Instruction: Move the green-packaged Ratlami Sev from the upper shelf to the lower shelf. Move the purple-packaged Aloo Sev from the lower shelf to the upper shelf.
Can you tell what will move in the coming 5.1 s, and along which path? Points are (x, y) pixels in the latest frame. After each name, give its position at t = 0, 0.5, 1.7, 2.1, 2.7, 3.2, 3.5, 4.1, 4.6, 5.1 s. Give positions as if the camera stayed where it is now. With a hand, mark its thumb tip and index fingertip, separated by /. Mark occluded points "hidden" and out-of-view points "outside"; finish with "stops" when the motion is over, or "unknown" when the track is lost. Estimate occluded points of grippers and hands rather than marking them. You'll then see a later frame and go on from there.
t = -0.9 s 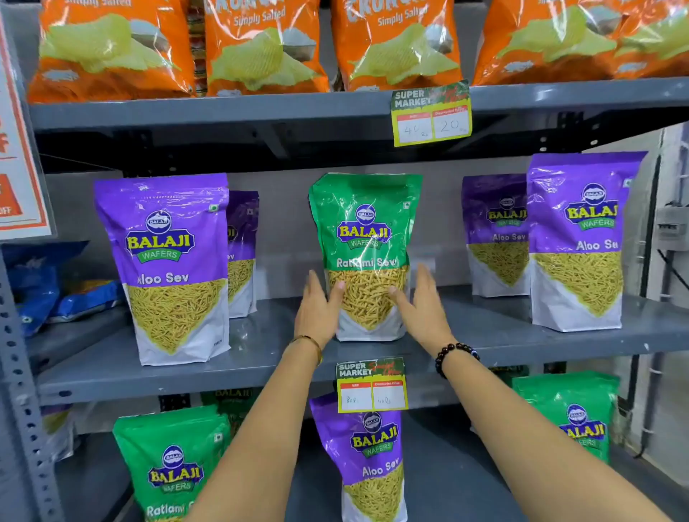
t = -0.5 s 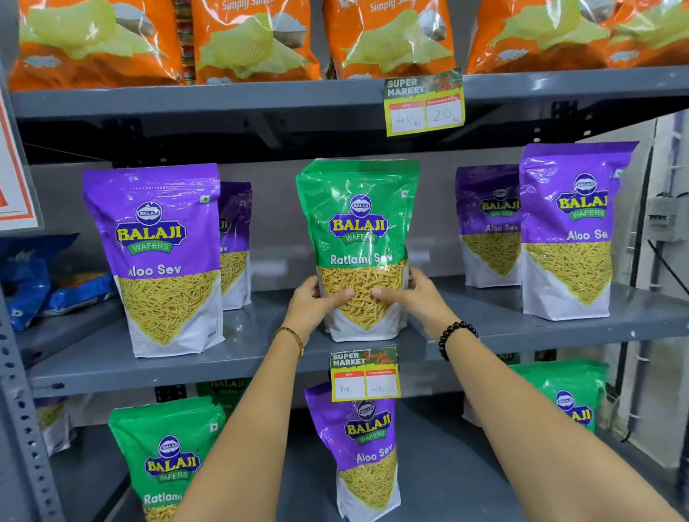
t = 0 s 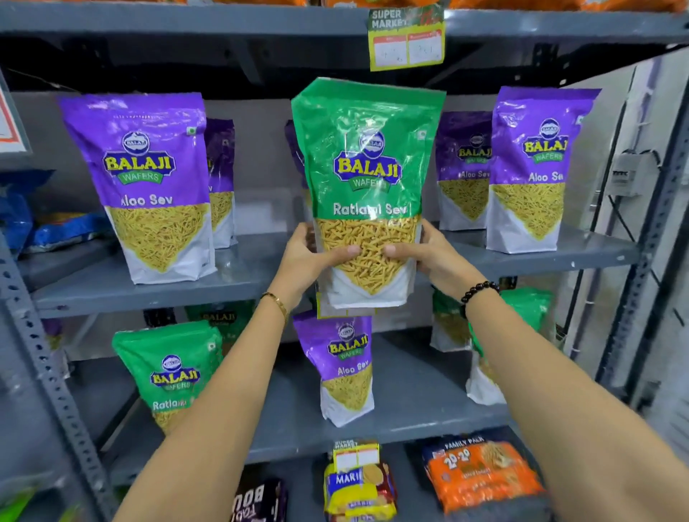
green Ratlami Sev pouch: (367, 192) (417, 328) (423, 343) (422, 349) stops
purple Aloo Sev pouch: (342, 364) (342, 364) (342, 364) (342, 364) (342, 354) (329, 379) (346, 403) (373, 306) (356, 192) (345, 189)
left hand: (356, 251)/(335, 229) (413, 387)/(390, 353) (419, 398)/(394, 377) (376, 426)/(354, 416) (350, 401)/(327, 387) (335, 438)/(315, 408) (350, 471)/(327, 432) (375, 380)/(352, 348) (357, 239)/(340, 228) (338, 247)/(326, 234)
right hand: (381, 255)/(385, 222) (441, 387)/(434, 353) (431, 390)/(444, 365) (394, 408)/(409, 399) (360, 400)/(361, 363) (343, 437)/(351, 397) (355, 469)/(365, 418) (394, 370)/(396, 334) (378, 235)/(380, 219) (366, 227)/(368, 220)

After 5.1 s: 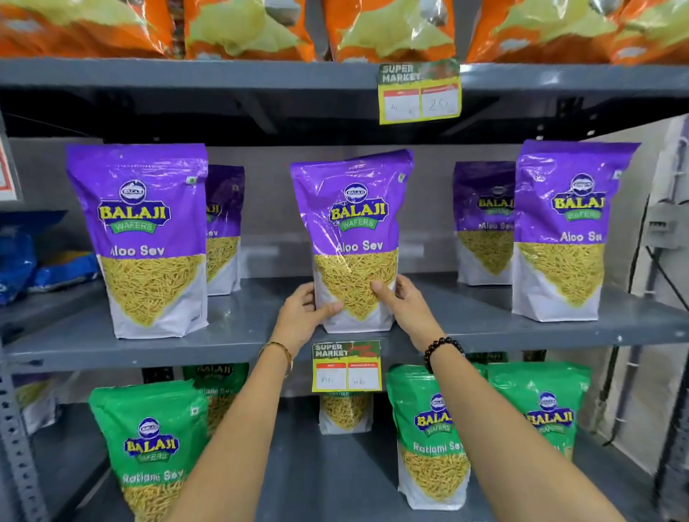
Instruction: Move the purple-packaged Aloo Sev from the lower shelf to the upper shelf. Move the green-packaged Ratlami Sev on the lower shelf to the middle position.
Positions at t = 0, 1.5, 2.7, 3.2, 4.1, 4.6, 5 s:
green Ratlami Sev pouch: (431, 435) (431, 435) (431, 435) (401, 422) (351, 432) stops
purple Aloo Sev pouch: (353, 240) (350, 238) (343, 250) (343, 250) (343, 250) hidden hidden
left hand: (341, 306)/(329, 289) (339, 318)/(328, 293) (402, 489)/(369, 466) (395, 499)/(376, 472) (339, 508)/(326, 489) stops
right hand: (372, 285)/(375, 277) (361, 320)/(372, 291) (452, 476)/(478, 455) (416, 491)/(425, 462) (367, 510)/(380, 488) stops

